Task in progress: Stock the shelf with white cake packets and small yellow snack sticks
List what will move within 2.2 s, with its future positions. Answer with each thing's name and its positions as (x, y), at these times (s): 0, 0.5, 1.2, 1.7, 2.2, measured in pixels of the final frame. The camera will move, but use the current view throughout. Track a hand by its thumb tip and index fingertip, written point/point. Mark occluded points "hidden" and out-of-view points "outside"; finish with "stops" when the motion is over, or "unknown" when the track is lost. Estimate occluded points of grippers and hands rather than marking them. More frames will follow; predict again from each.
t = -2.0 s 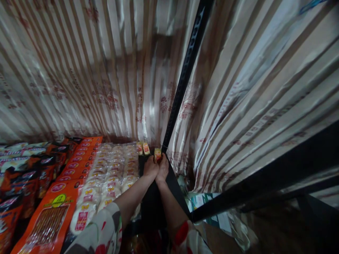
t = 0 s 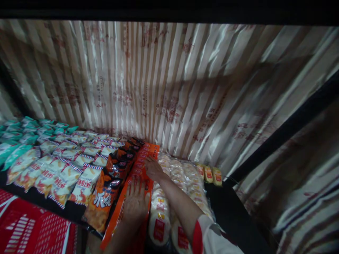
left hand: (146, 193)/(144, 181) (148, 196)/(147, 183) (145, 195)/(145, 182) (146, 199)/(145, 186) (150, 203)/(145, 194)
right hand: (146, 166)/(141, 161) (139, 162)/(137, 154) (143, 153)/(141, 150) (181, 162)/(175, 159) outside/(249, 242)

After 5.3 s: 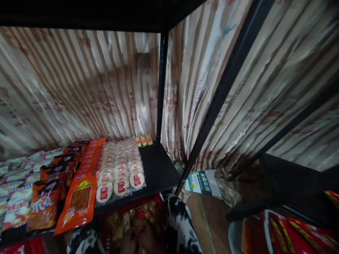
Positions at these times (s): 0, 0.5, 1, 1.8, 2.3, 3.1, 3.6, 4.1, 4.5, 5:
small yellow snack stick: hidden (140, 223) (147, 208) (155, 179) (157, 167) (158, 152) (158, 145) (156, 140) (155, 139) (154, 138)

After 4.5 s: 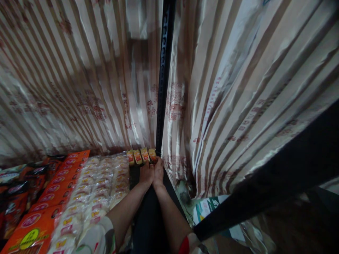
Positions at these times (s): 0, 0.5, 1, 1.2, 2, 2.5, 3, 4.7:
left hand: (151, 165)/(149, 161) (150, 165)/(149, 161) (148, 165)/(146, 158) (147, 165)/(146, 159) (144, 168)/(142, 158) (147, 166)/(143, 160) (143, 164)/(141, 158) (148, 171)/(148, 165)
right hand: (153, 166)/(155, 157) (153, 166)/(153, 154) (154, 166)/(153, 154) (154, 166)/(152, 155) (154, 167)/(151, 155) (154, 166)/(150, 155) (153, 165)/(150, 155) (151, 169)/(148, 160)

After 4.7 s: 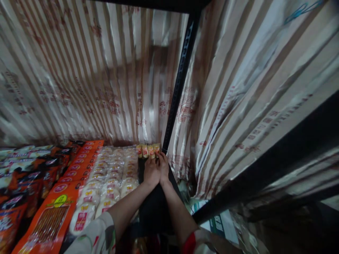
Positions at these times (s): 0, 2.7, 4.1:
left hand: (156, 164)/(156, 159) outside outside
right hand: (159, 164)/(156, 155) outside outside

